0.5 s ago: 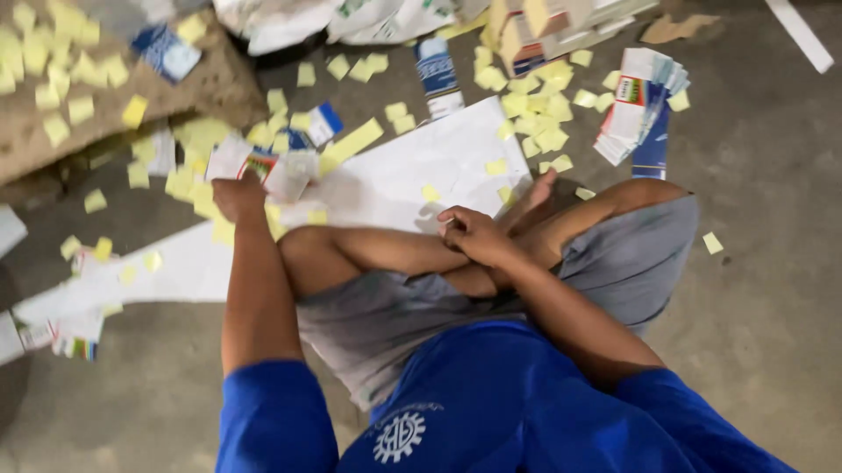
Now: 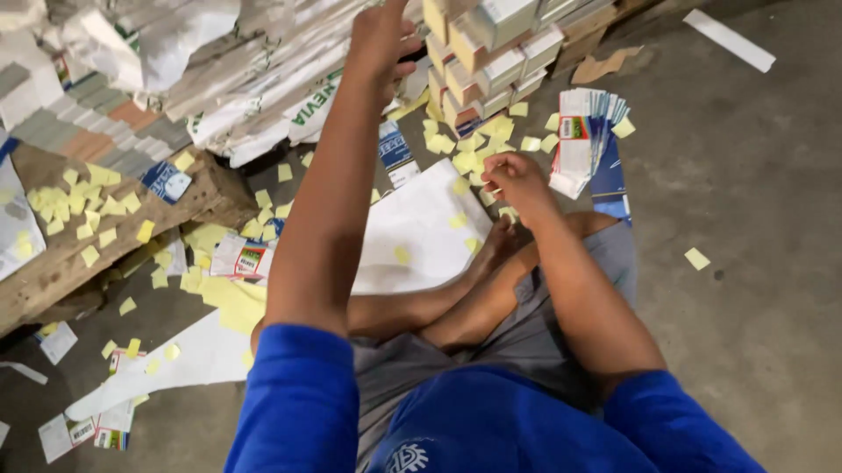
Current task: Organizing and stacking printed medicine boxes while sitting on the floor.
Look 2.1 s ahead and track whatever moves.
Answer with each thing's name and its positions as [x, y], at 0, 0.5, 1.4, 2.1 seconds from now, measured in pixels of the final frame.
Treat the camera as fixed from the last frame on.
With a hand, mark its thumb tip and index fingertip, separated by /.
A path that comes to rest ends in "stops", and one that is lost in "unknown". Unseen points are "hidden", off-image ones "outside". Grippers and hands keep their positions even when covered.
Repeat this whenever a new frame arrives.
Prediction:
thick stack of flat printed medicine boxes: hidden outside [459, 26] [385, 211]
left hand: outside/[399, 7] outside [392, 19]/[408, 16] [355, 238]/[348, 216]
right hand: [487, 166]/[483, 167] [472, 181]/[472, 172] [515, 134]/[502, 127] [420, 208]/[410, 184]

